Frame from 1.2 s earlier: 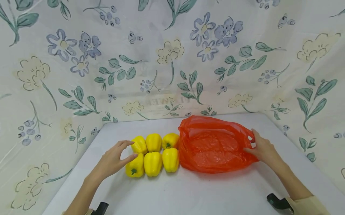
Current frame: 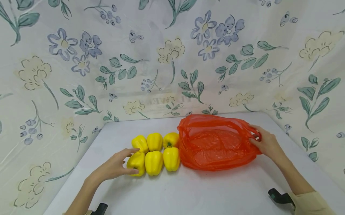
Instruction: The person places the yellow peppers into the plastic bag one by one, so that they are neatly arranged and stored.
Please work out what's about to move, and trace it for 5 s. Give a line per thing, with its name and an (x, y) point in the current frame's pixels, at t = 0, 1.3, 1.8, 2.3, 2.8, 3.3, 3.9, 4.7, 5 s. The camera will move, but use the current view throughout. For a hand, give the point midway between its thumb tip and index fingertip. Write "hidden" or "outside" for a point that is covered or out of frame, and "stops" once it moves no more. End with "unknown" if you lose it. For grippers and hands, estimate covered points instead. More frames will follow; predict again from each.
yellow bell pepper: (136, 164) (132, 168) (135, 155) (149, 140) (169, 132) (190, 125) (207, 119) (221, 132) (224, 134)
left hand: (135, 161) (133, 164) (136, 150) (150, 137) (168, 128) (191, 120) (208, 117) (221, 131) (224, 134)

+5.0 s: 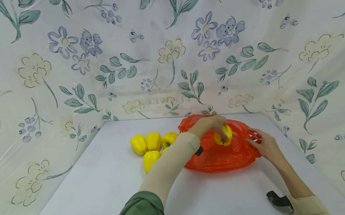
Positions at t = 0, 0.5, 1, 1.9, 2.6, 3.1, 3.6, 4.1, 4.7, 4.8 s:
yellow bell pepper: (223, 135) (227, 136) (229, 137) stops
left hand: (223, 134) (226, 134) (230, 135) (227, 133) (232, 130) (228, 112) (195, 110) (168, 124) (147, 146) (147, 149)

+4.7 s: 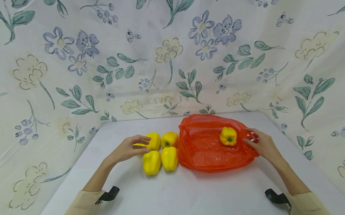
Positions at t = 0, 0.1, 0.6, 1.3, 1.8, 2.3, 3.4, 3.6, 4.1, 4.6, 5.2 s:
yellow bell pepper: (151, 163) (151, 163) (151, 163) (152, 162) (153, 161) (153, 162) (151, 145) (155, 142) (170, 133) (192, 122) (215, 113)
left hand: (146, 146) (146, 149) (146, 159) (147, 161) (148, 160) (150, 161) (146, 145) (149, 142) (164, 132) (186, 121) (209, 113)

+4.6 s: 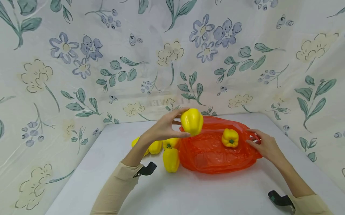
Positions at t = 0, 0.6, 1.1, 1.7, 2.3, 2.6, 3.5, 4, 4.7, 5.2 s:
yellow bell pepper: (192, 122) (215, 114) (222, 116) (217, 131) (213, 134) (213, 135) (216, 138) stops
left hand: (187, 122) (210, 114) (218, 116) (212, 130) (210, 133) (210, 134) (213, 137) (213, 137) (215, 134) (215, 132)

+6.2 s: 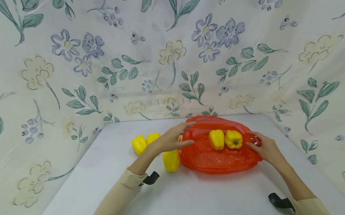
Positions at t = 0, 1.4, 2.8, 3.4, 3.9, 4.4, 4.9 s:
yellow bell pepper: (171, 161) (172, 160) (173, 160) (172, 155) (176, 144) (186, 131) (202, 124)
left hand: (191, 133) (169, 157) (169, 160) (167, 154) (173, 142) (182, 130) (197, 122)

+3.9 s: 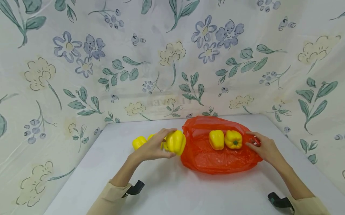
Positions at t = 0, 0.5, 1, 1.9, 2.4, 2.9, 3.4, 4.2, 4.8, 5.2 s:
yellow bell pepper: (176, 143) (186, 130) (201, 123) (207, 126) (204, 131) (202, 135) (202, 137) stops
left hand: (173, 142) (182, 130) (197, 122) (204, 126) (201, 130) (199, 134) (199, 137) stops

